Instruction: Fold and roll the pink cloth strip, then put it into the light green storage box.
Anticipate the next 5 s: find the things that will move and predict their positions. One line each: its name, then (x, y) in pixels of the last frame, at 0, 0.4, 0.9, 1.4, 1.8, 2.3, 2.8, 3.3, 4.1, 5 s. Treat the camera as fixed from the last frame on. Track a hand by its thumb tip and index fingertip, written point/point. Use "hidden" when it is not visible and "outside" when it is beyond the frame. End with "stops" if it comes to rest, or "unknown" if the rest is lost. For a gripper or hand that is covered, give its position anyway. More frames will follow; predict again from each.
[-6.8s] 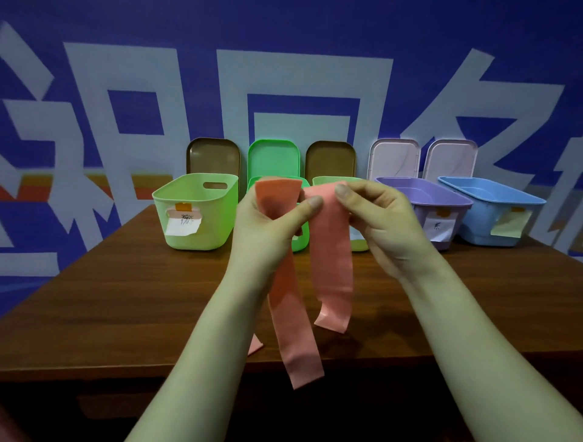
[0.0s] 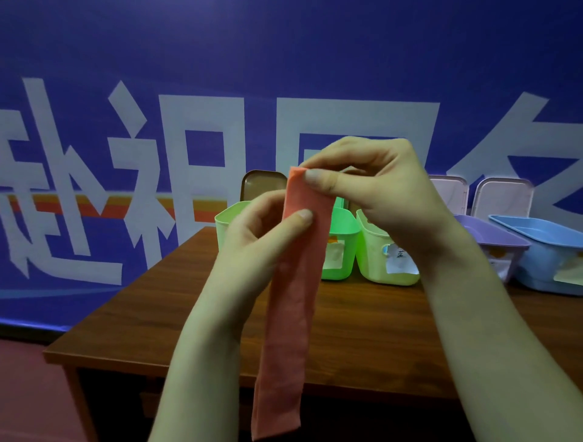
pink cloth strip: (291, 296) (300, 273) (296, 274) (322, 297) (295, 281) (299, 301) (315, 287) (292, 283) (297, 266) (304, 267)
left hand: (312, 210)/(319, 192) (294, 202)/(297, 191) (290, 204)/(285, 175) (268, 178)/(302, 198) (293, 214)/(289, 198) (298, 214)/(293, 195) (294, 197)/(309, 205) (296, 212)/(300, 203) (311, 226)/(305, 208) (308, 220)/(302, 198)
right hand: (307, 175)/(302, 167) (305, 202)/(299, 180) (308, 207)/(297, 183) (325, 209)/(308, 194) (313, 199)/(308, 203) (314, 213)/(302, 202) (314, 216)/(314, 196) (311, 231)/(309, 190) (315, 231)/(312, 203) (320, 212)/(299, 205)

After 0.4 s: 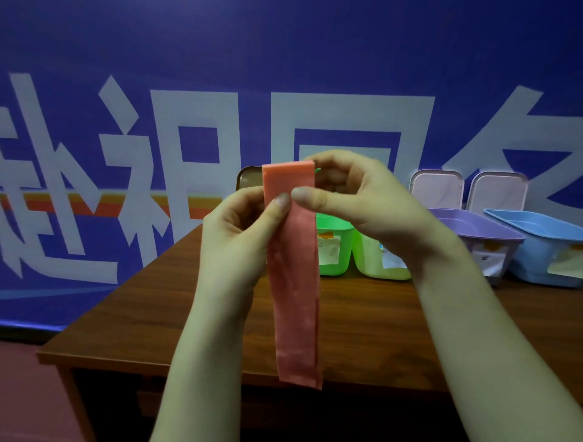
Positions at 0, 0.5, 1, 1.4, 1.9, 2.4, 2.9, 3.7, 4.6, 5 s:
pink cloth strip: (294, 269) (290, 270) (316, 293) (289, 278) (293, 297) (309, 283) (286, 279) (291, 262) (298, 263) (304, 255)
left hand: (287, 197)/(290, 186) (283, 199)/(278, 170) (259, 173)/(295, 193) (286, 209)/(282, 193) (291, 210)/(286, 190) (287, 192)/(303, 200) (290, 207)/(293, 198) (305, 221)/(299, 203) (302, 215)/(296, 193) (306, 211)/(294, 188)
right hand: (298, 197)/(292, 175) (301, 202)/(290, 178) (318, 204)/(301, 189) (306, 194)/(301, 198) (307, 208)/(295, 197) (308, 211)/(308, 191) (305, 227)/(303, 185) (309, 226)/(305, 198) (314, 207)/(293, 201) (313, 231)/(311, 200)

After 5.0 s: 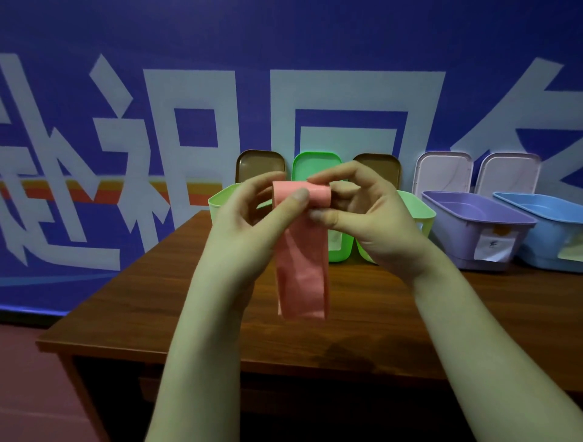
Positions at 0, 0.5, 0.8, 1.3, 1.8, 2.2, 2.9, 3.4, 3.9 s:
pink cloth strip: (302, 242) (304, 240) (307, 235) (311, 222) (311, 222) (308, 200) (312, 201) (318, 201) (291, 237)
left hand: (305, 195)/(292, 170) (307, 205)/(296, 180) (304, 223)/(294, 174) (302, 187)/(301, 185) (308, 203)/(294, 176) (305, 192)/(291, 171) (313, 212)/(295, 171) (308, 206)/(293, 181) (275, 241)/(263, 218)
right hand: (312, 217)/(310, 182) (322, 194)/(312, 166) (317, 192)/(304, 185) (316, 213)/(314, 173) (324, 185)/(310, 181) (323, 202)/(315, 170) (331, 193)/(312, 186) (327, 218)/(318, 185) (297, 255)/(292, 223)

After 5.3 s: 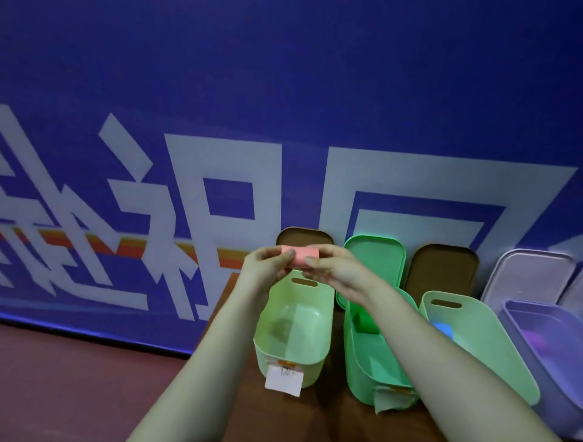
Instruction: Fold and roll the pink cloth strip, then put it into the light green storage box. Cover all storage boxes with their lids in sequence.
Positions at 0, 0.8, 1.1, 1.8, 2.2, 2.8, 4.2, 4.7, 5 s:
pink cloth strip: (301, 255) (301, 294) (299, 302) (299, 304) (299, 300) (297, 304) (297, 304) (297, 304) hidden
brown box lid: (305, 241) (305, 241) (305, 241) (305, 241) (305, 241) (305, 241) (300, 233) (298, 268) (294, 295)
left hand: (292, 254)/(287, 252) (293, 298)/(292, 299) (292, 305)/(292, 306) (293, 307)/(296, 305) (300, 293)/(302, 302) (286, 250)/(291, 249) (267, 205)/(275, 216) (281, 278)/(268, 270) (274, 306)/(259, 297)
right hand: (303, 263)/(302, 251) (300, 296)/(303, 294) (296, 306)/(301, 305) (299, 304)/(301, 306) (307, 295)/(304, 294) (325, 245)/(324, 245) (329, 210)/(329, 221) (321, 292)/(326, 285) (315, 322)/(330, 314)

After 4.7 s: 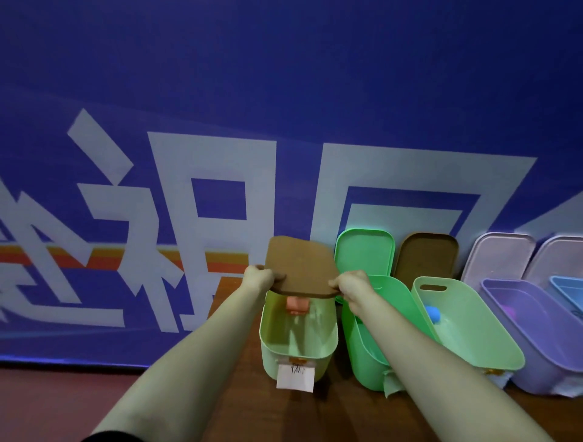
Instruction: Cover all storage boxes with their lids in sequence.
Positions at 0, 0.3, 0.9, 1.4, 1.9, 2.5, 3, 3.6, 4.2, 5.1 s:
brown box lid: (302, 267) (300, 294) (301, 312) (301, 312) (300, 313) (301, 311) stops
green box lid: (364, 258) (364, 258) (364, 258) (364, 258) (364, 258) (364, 258) (364, 258) (364, 258) (366, 258) (386, 243)
left hand: (286, 279)/(269, 272) (281, 308)/(261, 301) (279, 328)/(264, 314) (274, 328)/(258, 312) (272, 296)/(280, 266) (293, 282)/(284, 264) (296, 282)/(284, 266) (335, 260)/(325, 251) (349, 235)/(332, 238) (357, 216)/(355, 225)
right hand: (327, 289)/(331, 282) (324, 319)/(336, 311) (326, 337)/(337, 327) (324, 336)/(338, 323) (318, 306)/(322, 283) (311, 291)/(323, 275) (309, 292)/(321, 276) (377, 263)/(379, 263) (399, 243)/(395, 235) (423, 218)/(416, 232)

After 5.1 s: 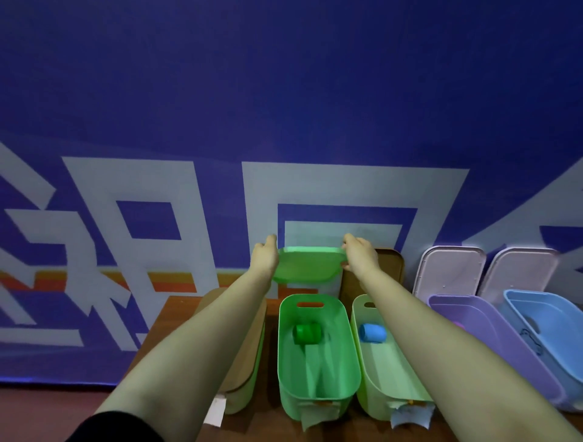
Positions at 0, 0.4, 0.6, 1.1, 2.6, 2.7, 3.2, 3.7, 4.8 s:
green box lid: (309, 264) (312, 285) (318, 305) (317, 335) (314, 345) (315, 346) (314, 346) (313, 349) (312, 351)
left hand: (273, 238)/(277, 246) (291, 296)/(274, 296) (298, 325)/(279, 321) (296, 361)/(279, 350) (279, 353)/(287, 315) (280, 348)/(285, 317) (289, 342)/(286, 315) (293, 319)/(298, 289) (327, 288)/(318, 272)
right hand: (345, 237)/(340, 252) (339, 292)/(354, 281) (346, 329)/(359, 316) (349, 372)/(358, 356) (348, 356)/(348, 349) (344, 351)/(341, 339) (332, 338)/(340, 318) (329, 320)/(323, 292) (374, 298)/(375, 282)

